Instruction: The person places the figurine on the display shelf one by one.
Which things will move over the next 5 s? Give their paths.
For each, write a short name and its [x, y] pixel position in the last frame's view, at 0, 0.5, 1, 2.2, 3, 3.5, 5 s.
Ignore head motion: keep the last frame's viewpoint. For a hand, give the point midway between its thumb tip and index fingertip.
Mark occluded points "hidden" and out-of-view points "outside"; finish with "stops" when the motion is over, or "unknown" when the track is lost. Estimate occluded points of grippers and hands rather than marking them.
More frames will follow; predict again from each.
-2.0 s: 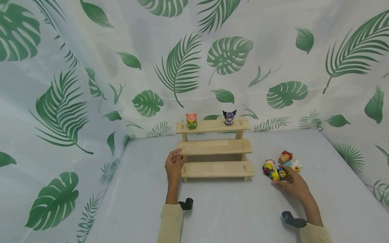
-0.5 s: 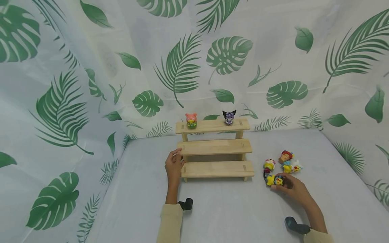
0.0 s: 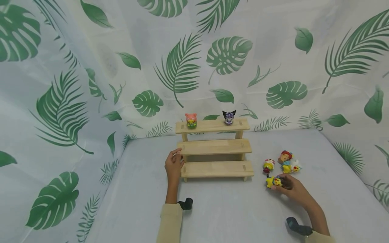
yellow figurine with black hood: [277, 182] [270, 181] [262, 171] [235, 145] [210, 143] [201, 142] [193, 142]
right hand: [280, 181] [275, 179] [267, 168] [239, 146] [215, 145] [207, 144] [200, 144]

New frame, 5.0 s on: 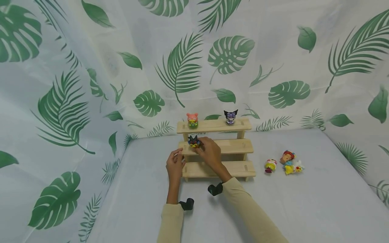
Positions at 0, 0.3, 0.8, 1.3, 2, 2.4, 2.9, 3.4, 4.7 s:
right hand: [201, 144] [200, 144] [200, 144] [200, 143] [200, 144] [202, 144] [218, 147] [247, 153] [281, 164]

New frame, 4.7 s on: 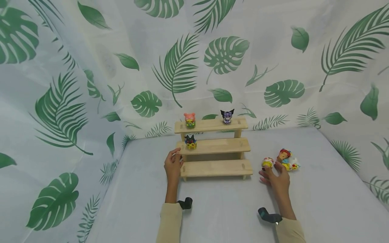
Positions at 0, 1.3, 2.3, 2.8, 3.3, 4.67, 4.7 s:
pink and white bear figurine: [267, 164] [266, 164] [267, 162] [264, 160] [265, 159] [253, 143] [252, 142]
right hand: [277, 163] [277, 162] [272, 161] [268, 159] [269, 157] [258, 142] [257, 142]

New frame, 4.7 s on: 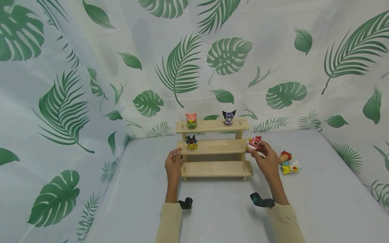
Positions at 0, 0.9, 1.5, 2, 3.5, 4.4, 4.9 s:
pink and white bear figurine: [253, 144] [235, 140] [231, 140] stops
right hand: [258, 143] [240, 140] [237, 140] [236, 139] [236, 140] [242, 141] [253, 143]

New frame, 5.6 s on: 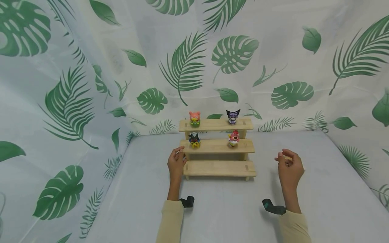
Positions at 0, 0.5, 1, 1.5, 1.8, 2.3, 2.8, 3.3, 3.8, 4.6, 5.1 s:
yellow figurine with white hood: [296, 169] [296, 169] [296, 168] [296, 168] [296, 168] [295, 170] [294, 171] [289, 172] [274, 169] [244, 165] [220, 165]
right hand: [287, 151] [307, 165] [305, 166] [303, 166] [303, 167] [303, 169] [301, 169] [297, 165] [277, 163] [248, 165] [225, 165]

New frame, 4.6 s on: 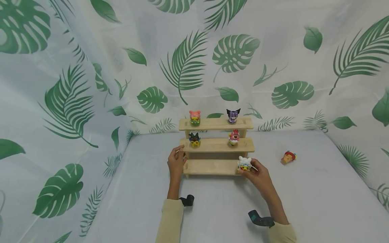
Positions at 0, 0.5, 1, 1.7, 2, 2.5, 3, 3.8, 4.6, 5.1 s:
yellow figurine with white hood: [244, 165] [220, 164] [205, 162] [196, 162] stops
right hand: [248, 164] [225, 165] [211, 163] [202, 162] [201, 161] [201, 160] [201, 161] [203, 161] [206, 163] [220, 166]

